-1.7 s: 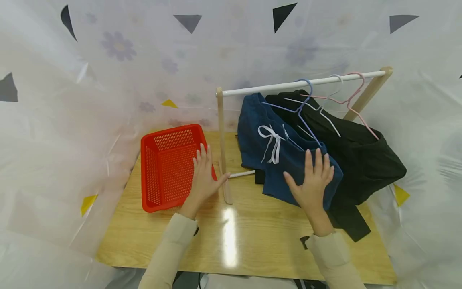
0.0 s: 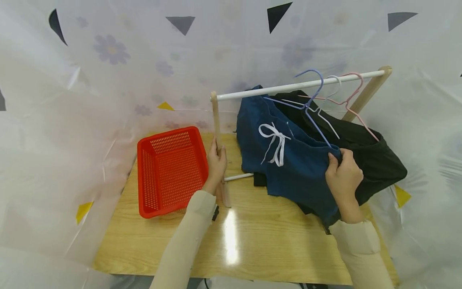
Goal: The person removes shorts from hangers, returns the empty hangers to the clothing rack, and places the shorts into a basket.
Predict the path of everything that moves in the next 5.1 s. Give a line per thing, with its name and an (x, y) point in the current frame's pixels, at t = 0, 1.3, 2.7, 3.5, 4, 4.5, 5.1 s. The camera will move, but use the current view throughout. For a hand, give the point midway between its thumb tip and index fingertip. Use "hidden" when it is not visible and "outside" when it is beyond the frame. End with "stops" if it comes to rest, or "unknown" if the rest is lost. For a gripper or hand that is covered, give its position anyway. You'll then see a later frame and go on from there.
blue shorts with white drawstring: (287, 157) (297, 197) (260, 192) (257, 194) (252, 196) (243, 200) (239, 205)
blue wire hanger: (305, 118) (317, 163) (253, 164) (239, 158) (242, 150) (247, 159) (261, 169)
left hand: (221, 139) (220, 145) (225, 169) (212, 165) (214, 159) (220, 164) (231, 169)
right hand: (337, 152) (368, 189) (322, 172) (335, 181) (322, 191) (301, 190) (334, 172)

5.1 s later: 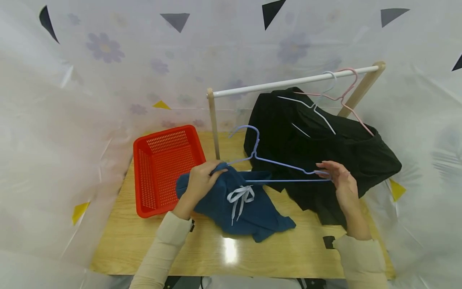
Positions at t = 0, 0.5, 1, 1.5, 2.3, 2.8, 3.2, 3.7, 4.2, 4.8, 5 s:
blue shorts with white drawstring: (237, 202) (234, 205) (234, 201) (237, 203) (241, 210) stops
blue wire hanger: (258, 165) (260, 169) (271, 170) (314, 179) (319, 148) (302, 131) (287, 121) (274, 124) (267, 127) stops
left hand: (228, 167) (232, 168) (225, 158) (226, 158) (235, 169) (219, 150) (221, 136) stops
right hand: (330, 167) (324, 185) (340, 187) (392, 206) (390, 194) (366, 178) (344, 165) (326, 166) (315, 167) (284, 173) (241, 198)

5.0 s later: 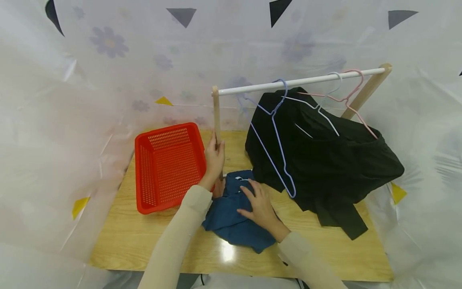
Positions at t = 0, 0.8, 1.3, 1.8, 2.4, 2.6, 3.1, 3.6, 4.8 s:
blue shorts with white drawstring: (238, 213) (237, 205) (237, 207) (235, 212) (218, 205) (206, 199) (180, 188) (172, 172) (176, 163)
left hand: (221, 134) (221, 135) (220, 143) (195, 157) (142, 176) (141, 182) (140, 188) stops
right hand: (242, 197) (248, 207) (254, 205) (250, 204) (232, 191) (222, 185) (197, 172) (186, 160) (204, 177)

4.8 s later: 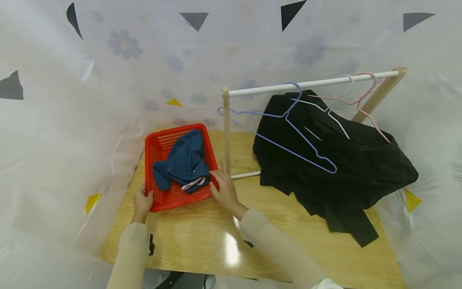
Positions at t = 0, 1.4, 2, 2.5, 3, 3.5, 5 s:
black shorts: (315, 154) (315, 154) (315, 154) (315, 154) (314, 155) (314, 155) (327, 183)
white wire hanger: (324, 121) (324, 121) (324, 121) (324, 121) (324, 121) (323, 122) (350, 165)
left hand: (149, 187) (171, 162) (219, 141) (228, 139) stops
right hand: (212, 178) (296, 182) (345, 152) (352, 141) (353, 147) (354, 148) (386, 196)

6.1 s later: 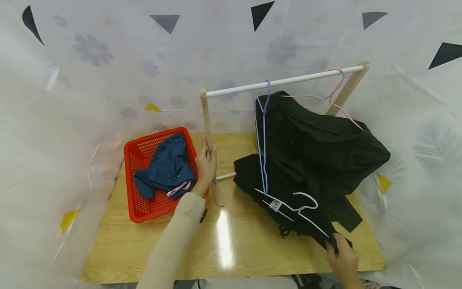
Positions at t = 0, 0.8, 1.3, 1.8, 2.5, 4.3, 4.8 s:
black shorts: (289, 206) (296, 204) (291, 206) (288, 213) (274, 200) (256, 207) (256, 207)
white wire hanger: (295, 217) (298, 198) (296, 195) (294, 203) (268, 171) (273, 172) (282, 176)
left hand: (211, 141) (245, 174) (245, 179) (244, 187) (227, 168) (233, 169) (241, 167)

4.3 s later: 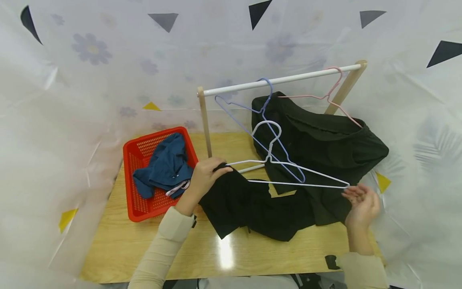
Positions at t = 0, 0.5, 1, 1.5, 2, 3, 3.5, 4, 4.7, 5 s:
white wire hanger: (271, 171) (280, 175) (295, 175) (319, 178) (350, 163) (325, 117) (296, 115) (289, 120) (285, 121) (285, 121)
left hand: (231, 168) (239, 166) (239, 156) (240, 158) (240, 162) (209, 135) stops
right hand: (359, 184) (340, 196) (369, 201) (399, 209) (437, 212) (390, 159) (350, 144) (343, 144) (331, 151) (252, 185)

